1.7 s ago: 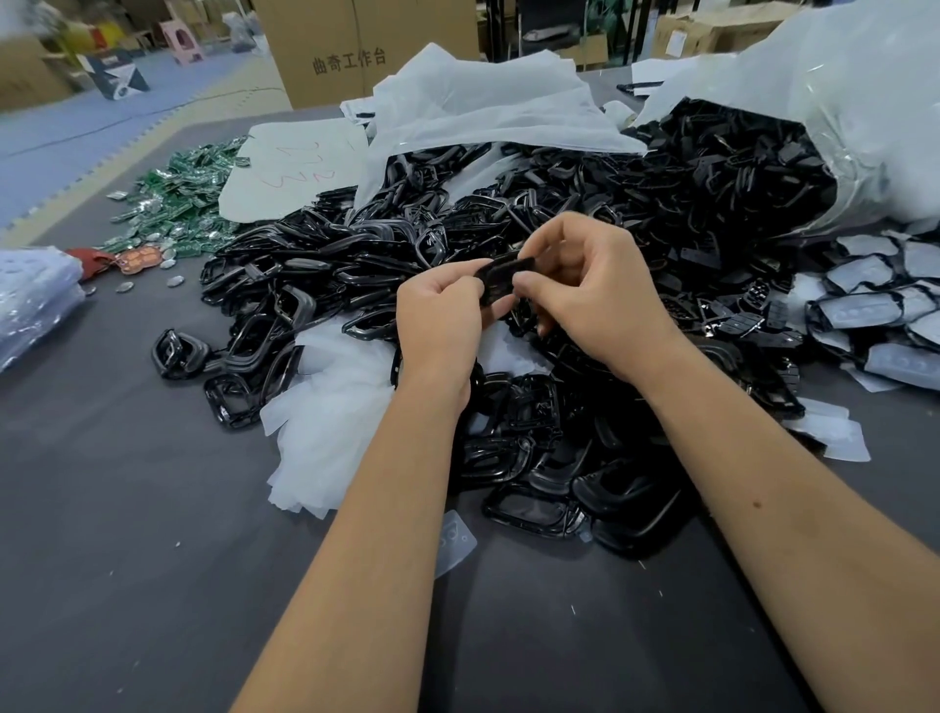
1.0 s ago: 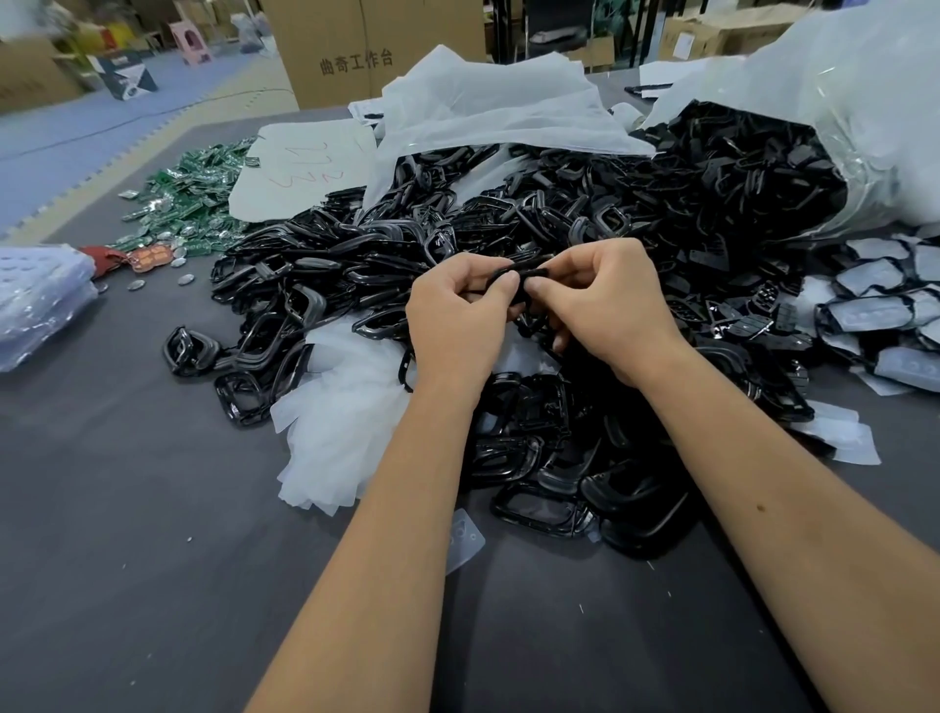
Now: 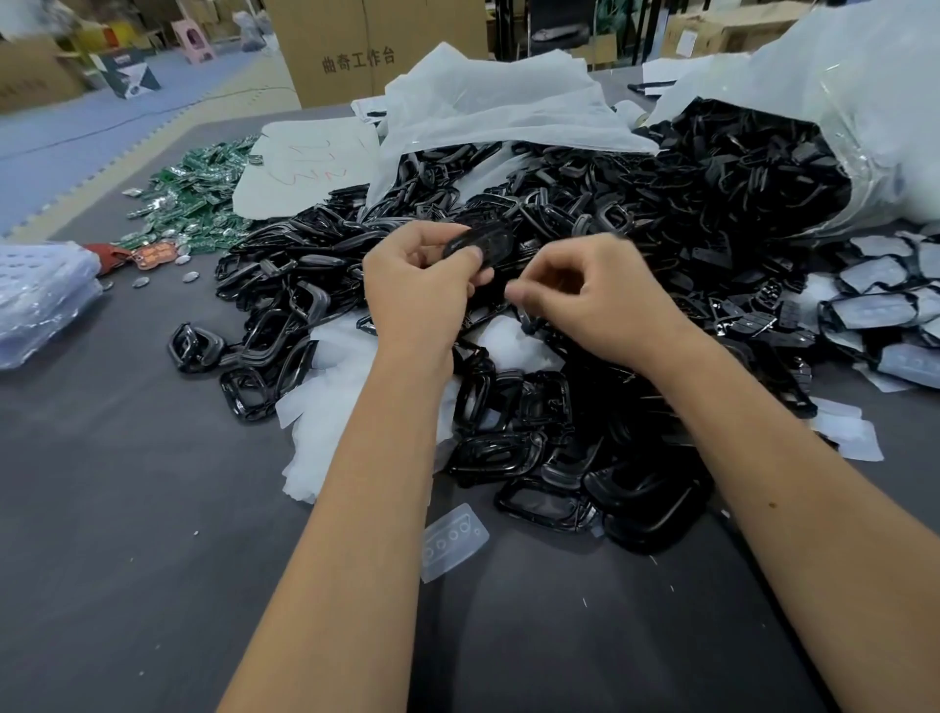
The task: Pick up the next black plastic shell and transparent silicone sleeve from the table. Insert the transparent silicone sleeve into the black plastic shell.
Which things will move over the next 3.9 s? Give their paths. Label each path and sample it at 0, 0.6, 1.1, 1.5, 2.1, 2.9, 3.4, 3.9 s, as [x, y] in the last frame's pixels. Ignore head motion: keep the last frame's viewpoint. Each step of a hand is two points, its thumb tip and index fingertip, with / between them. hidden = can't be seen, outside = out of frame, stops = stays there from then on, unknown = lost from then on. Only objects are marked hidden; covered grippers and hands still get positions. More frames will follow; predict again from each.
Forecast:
black plastic shell: [483, 245] [478, 251] [471, 252] [502, 254] [508, 260] [517, 266] [525, 274] [525, 275]
transparent silicone sleeve: hidden hidden [535, 269] [567, 253] [543, 260] [535, 258] [531, 274] [530, 277]
left hand: [474, 260]/[471, 239] [472, 268]/[470, 250] [465, 267]/[461, 252] [496, 271]/[495, 250] [499, 280]/[507, 249] [505, 286]/[517, 251] [499, 292]/[531, 253] [501, 291]/[532, 252]
right hand: [507, 291]/[522, 295] [519, 298]/[521, 295] [554, 252]/[556, 258] [581, 230]/[609, 252] [546, 248]/[551, 239] [546, 248]/[556, 252] [540, 265]/[567, 264] [538, 268]/[566, 261]

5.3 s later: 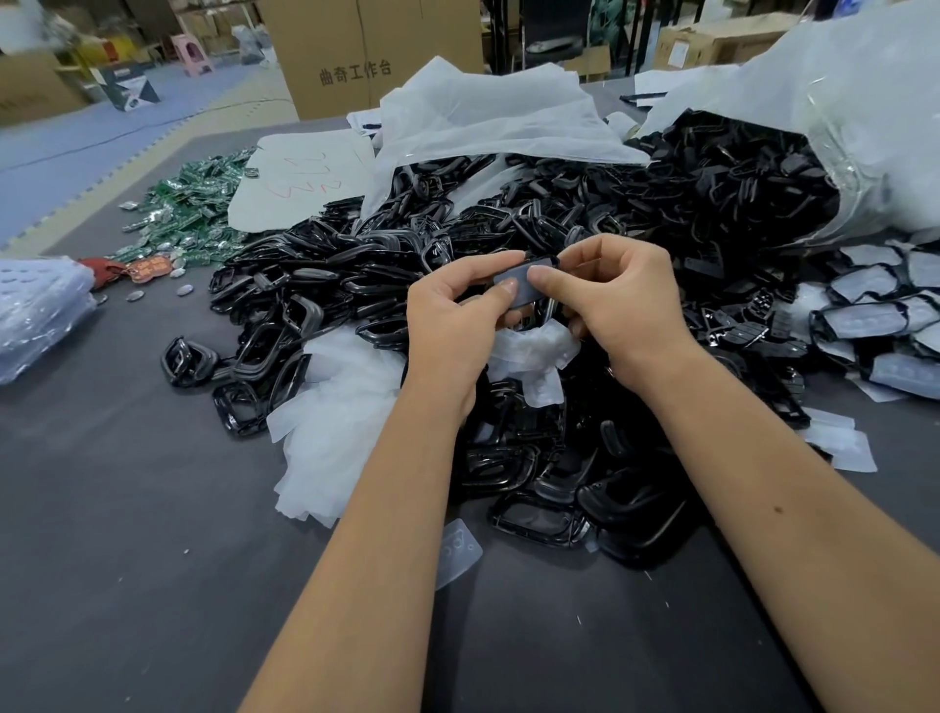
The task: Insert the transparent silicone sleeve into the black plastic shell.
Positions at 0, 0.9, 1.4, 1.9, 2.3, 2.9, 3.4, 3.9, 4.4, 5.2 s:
black plastic shell: [523, 282] [523, 281] [513, 286] [507, 286] [512, 260] [515, 263] [516, 271] [526, 264] [518, 292] [521, 293]
transparent silicone sleeve: [523, 284] [525, 284] [515, 287] [498, 277] hidden hidden hidden hidden [511, 285] [526, 297]
left hand: [510, 292]/[522, 261] [514, 284]/[520, 266] [515, 292]/[518, 268] [486, 288]/[492, 270] [491, 262]/[501, 265] [497, 264]/[507, 266] [500, 273]/[499, 252] [513, 266]/[511, 228] [503, 279]/[497, 293] [520, 292]/[497, 302]
right hand: [530, 274]/[557, 273] [536, 274]/[532, 274] [536, 267]/[530, 281] [510, 300]/[505, 272] [534, 273]/[534, 279] [549, 272]/[535, 245] [539, 280]/[525, 253] [556, 281]/[539, 232] [542, 290]/[525, 275] [531, 276]/[548, 283]

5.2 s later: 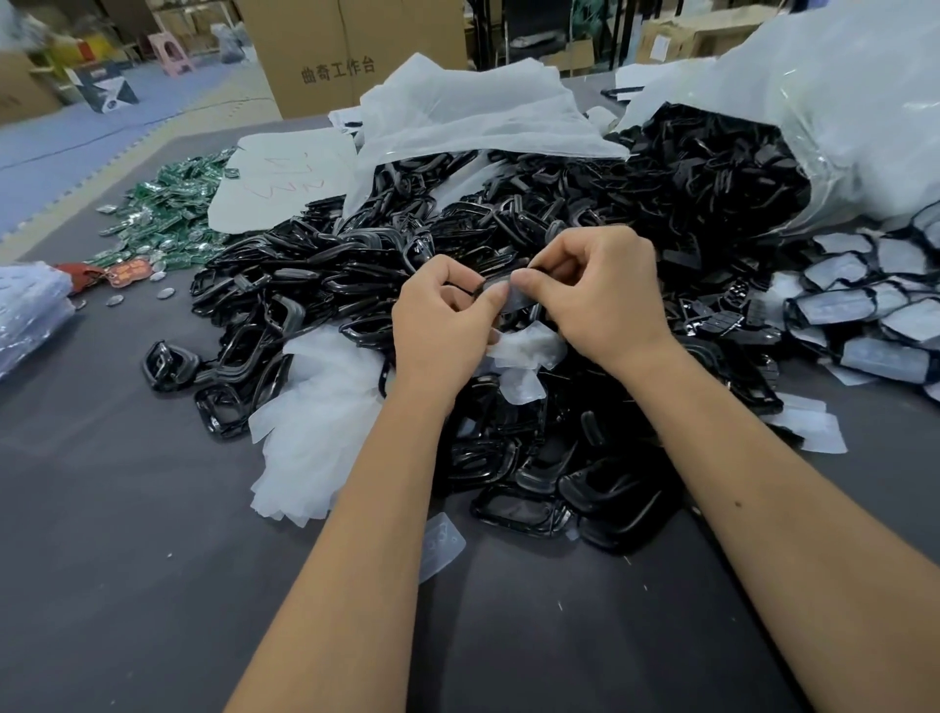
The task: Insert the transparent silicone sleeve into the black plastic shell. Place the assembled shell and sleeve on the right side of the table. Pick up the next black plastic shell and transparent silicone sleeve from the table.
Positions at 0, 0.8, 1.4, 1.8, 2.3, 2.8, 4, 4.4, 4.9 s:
black plastic shell: [504, 288] [874, 273] hidden hidden hidden hidden hidden hidden hidden
transparent silicone sleeve: [508, 293] [879, 272] hidden hidden hidden hidden hidden hidden hidden
black plastic shell: hidden hidden hidden [588, 326] [450, 258] [451, 281] [472, 261] [477, 266] [483, 267]
left hand: [502, 287]/[480, 297] [860, 243]/[820, 250] [631, 325]/[646, 319] [589, 346]/[590, 303] [445, 271]/[419, 308] [441, 290]/[427, 289] [471, 284]/[455, 262] [473, 290]/[461, 267] [480, 294]/[480, 265]
right hand: [512, 271]/[530, 277] [846, 287]/[885, 252] [673, 366]/[673, 342] [612, 318]/[622, 313] [529, 287]/[535, 307] [499, 344]/[502, 329] [548, 351]/[551, 344] [547, 341]/[540, 334] [519, 268]/[524, 260]

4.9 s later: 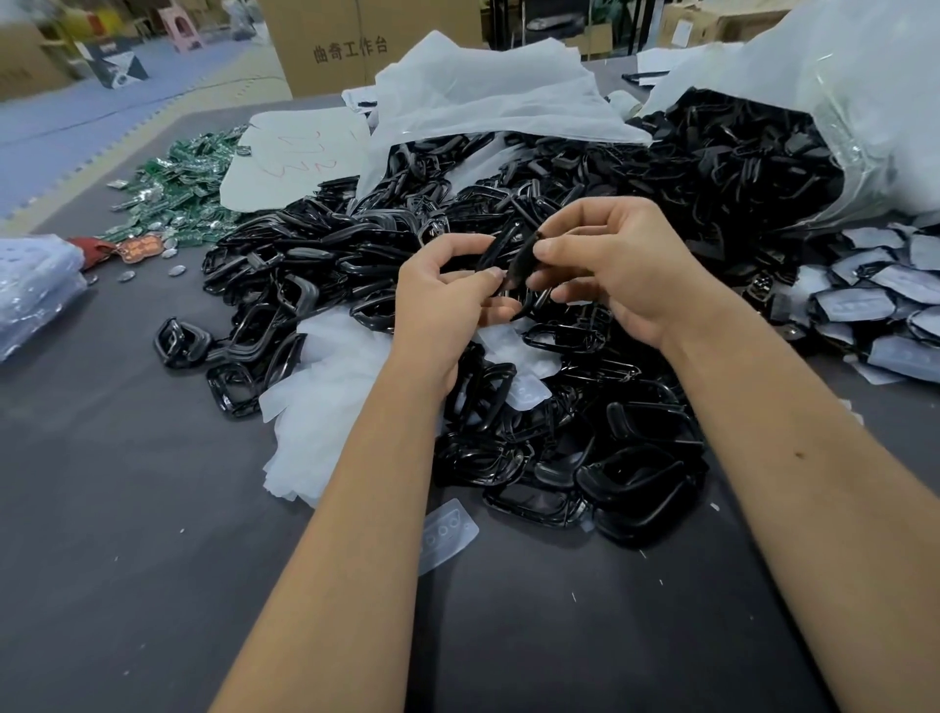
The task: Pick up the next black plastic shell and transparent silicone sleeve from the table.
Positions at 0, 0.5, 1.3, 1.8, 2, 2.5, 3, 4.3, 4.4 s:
left hand: [494, 279]/[496, 249] [496, 284]/[503, 246] [496, 267]/[494, 241] [493, 268]/[484, 250] [497, 268]/[489, 254] [471, 263]/[491, 247] [476, 284]/[506, 249] [514, 279]/[517, 244] [511, 279]/[514, 243]
right hand: [536, 253]/[542, 245] [540, 247]/[551, 246] [532, 260]/[550, 258] [520, 269]/[532, 247] [521, 268]/[534, 252] [533, 260]/[528, 239] [527, 263]/[526, 256] [525, 263]/[537, 260] [522, 264]/[533, 261]

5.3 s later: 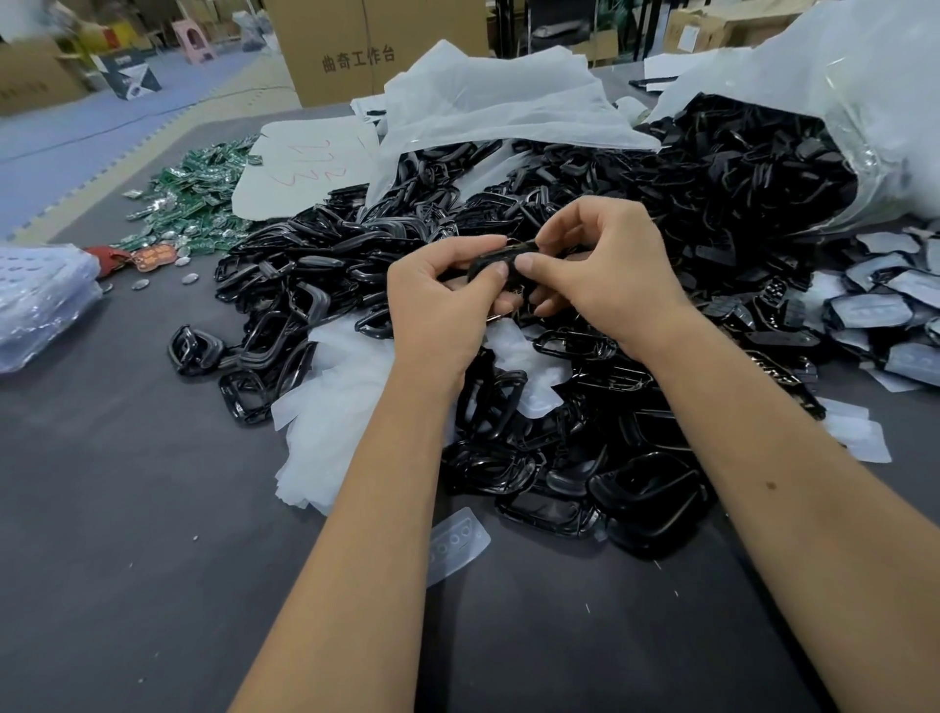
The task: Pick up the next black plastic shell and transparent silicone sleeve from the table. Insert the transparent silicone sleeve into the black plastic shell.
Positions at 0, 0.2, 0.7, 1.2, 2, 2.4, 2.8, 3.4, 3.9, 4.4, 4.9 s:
black plastic shell: [502, 262] [465, 259] [453, 262] [472, 243] [463, 244] [471, 244] [515, 275] [537, 285] [499, 263] stops
black button insert: [502, 262] [498, 258] [486, 250] [475, 241] [466, 243] [474, 242] [520, 277] [541, 288] [501, 263] [503, 268] hidden
transparent silicone sleeve: hidden hidden [522, 287] [539, 276] [534, 232] [508, 274] [542, 269] [585, 244] [574, 243] [542, 237] [525, 252]
left hand: [497, 275]/[502, 249] [459, 266]/[469, 247] [470, 264]/[464, 241] [474, 258]/[471, 232] [467, 257]/[462, 230] [472, 258]/[468, 232] [509, 287]/[514, 266] [522, 298]/[536, 272] [486, 274]/[490, 248] [491, 283]/[498, 251] [496, 283]/[501, 242]
right hand: [524, 262]/[544, 255] [501, 302]/[531, 319] [522, 294]/[543, 290] [550, 282]/[563, 271] [543, 252]/[551, 239] [518, 311]/[529, 298] [546, 261]/[561, 265] [590, 233]/[604, 228] [585, 237]/[610, 235] [539, 238]/[543, 231] [540, 244]/[534, 242]

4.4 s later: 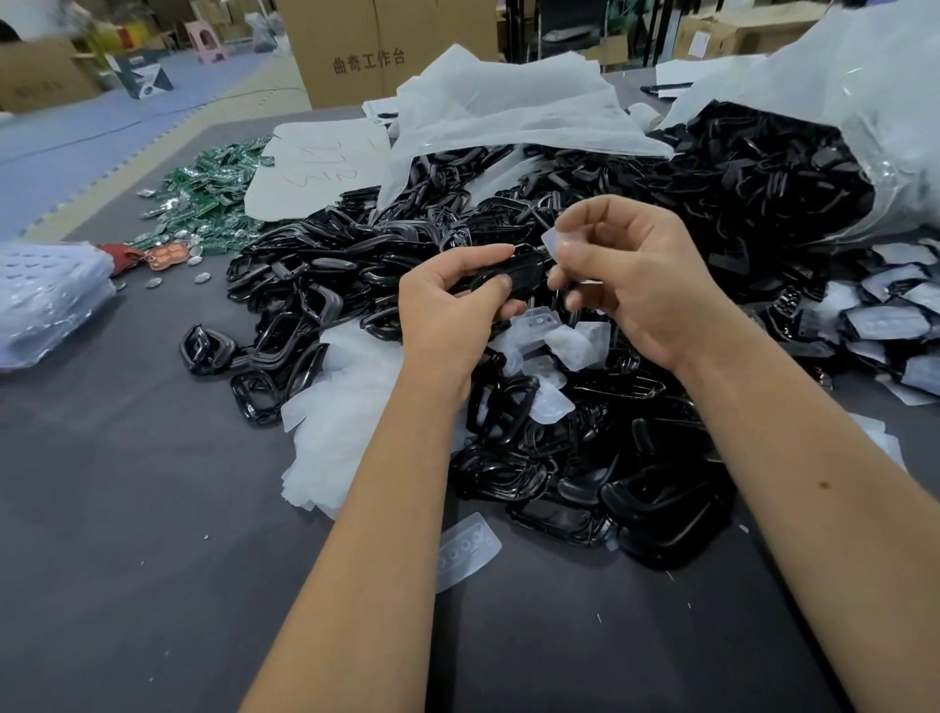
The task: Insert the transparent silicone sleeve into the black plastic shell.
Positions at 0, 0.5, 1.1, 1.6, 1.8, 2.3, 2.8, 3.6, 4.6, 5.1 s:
transparent silicone sleeve: [557, 244] [539, 258] [532, 272] [527, 271] [526, 270] stops
left hand: [503, 288]/[511, 256] [509, 288]/[514, 247] [517, 301]/[532, 245] [517, 296]/[527, 242] [519, 294]/[525, 243] [519, 286]/[525, 245] [508, 279]/[513, 247] [512, 280]/[519, 246] [497, 273]/[510, 243] [500, 273]/[511, 243]
right hand: [553, 245]/[557, 238] [554, 250]/[548, 248] [545, 257]/[563, 265] [541, 259]/[560, 269] [543, 255]/[562, 266] [538, 250]/[560, 265] [539, 253]/[559, 267] [538, 253]/[558, 266] [535, 253]/[548, 267] [537, 253]/[550, 261]

